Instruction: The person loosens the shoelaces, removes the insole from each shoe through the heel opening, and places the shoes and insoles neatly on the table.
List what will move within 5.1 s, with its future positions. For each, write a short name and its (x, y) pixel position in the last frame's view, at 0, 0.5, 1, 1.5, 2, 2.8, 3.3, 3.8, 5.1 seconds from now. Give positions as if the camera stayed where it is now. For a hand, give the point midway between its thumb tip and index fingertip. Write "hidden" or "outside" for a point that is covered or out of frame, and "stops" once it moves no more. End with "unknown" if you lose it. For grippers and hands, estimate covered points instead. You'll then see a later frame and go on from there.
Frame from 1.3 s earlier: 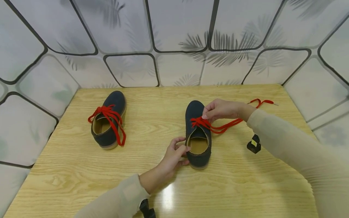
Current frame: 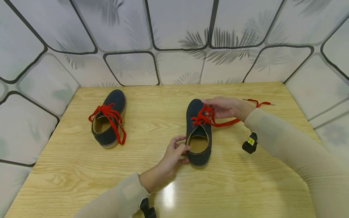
red shoelace: (214, 121) (214, 121) (211, 115) (211, 118) (213, 110) (218, 107) (218, 111) (218, 111) (231, 112)
right hand: (202, 106) (202, 106) (204, 95) (206, 96) (214, 81) (235, 67) (230, 72) (238, 70) (282, 66)

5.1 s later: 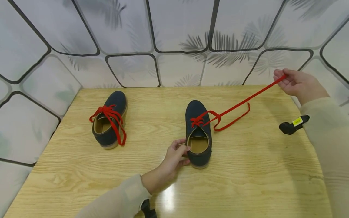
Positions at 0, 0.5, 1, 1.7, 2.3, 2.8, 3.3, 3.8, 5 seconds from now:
red shoelace: (229, 111) (232, 116) (234, 120) stops

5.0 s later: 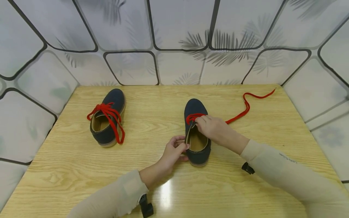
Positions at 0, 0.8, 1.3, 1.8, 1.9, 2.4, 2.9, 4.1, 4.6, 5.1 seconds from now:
left hand: (187, 141) (188, 142) (187, 142) (188, 139) (188, 139) (187, 138) (188, 135) (202, 144) stops

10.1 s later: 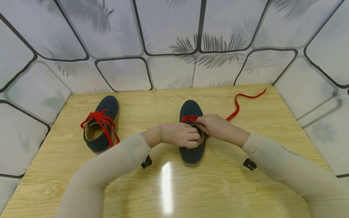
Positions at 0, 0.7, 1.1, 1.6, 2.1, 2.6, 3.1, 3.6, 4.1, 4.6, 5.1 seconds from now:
tan insole with white underside: (193, 146) (193, 148) (190, 147) (186, 121) (164, 113) (152, 120) (128, 137) (121, 162) (122, 166) (123, 166) (126, 170)
left hand: (196, 143) (197, 142) (192, 142) (169, 106) (138, 98) (125, 115) (101, 137) (96, 163) (98, 164) (96, 164) (100, 159)

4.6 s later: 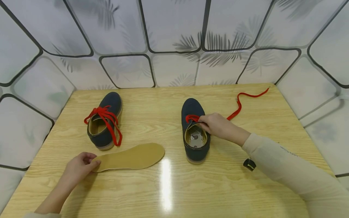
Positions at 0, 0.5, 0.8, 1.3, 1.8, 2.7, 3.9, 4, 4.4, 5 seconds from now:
navy shoe with red laces: (195, 131) (195, 131) (196, 131) (195, 132) (195, 131) (196, 131) (223, 117) (226, 117) (237, 115) (250, 113)
red shoelace: (233, 115) (233, 115) (233, 115) (233, 115) (233, 115) (233, 115) (248, 95) (248, 94) (249, 94) (254, 93)
left hand: (99, 158) (103, 154) (111, 151) (136, 140) (169, 130) (193, 124) (220, 109) (222, 109) (234, 108) (249, 110)
right hand: (199, 126) (199, 126) (200, 124) (199, 123) (199, 123) (199, 123) (230, 108) (233, 107) (245, 106) (259, 103)

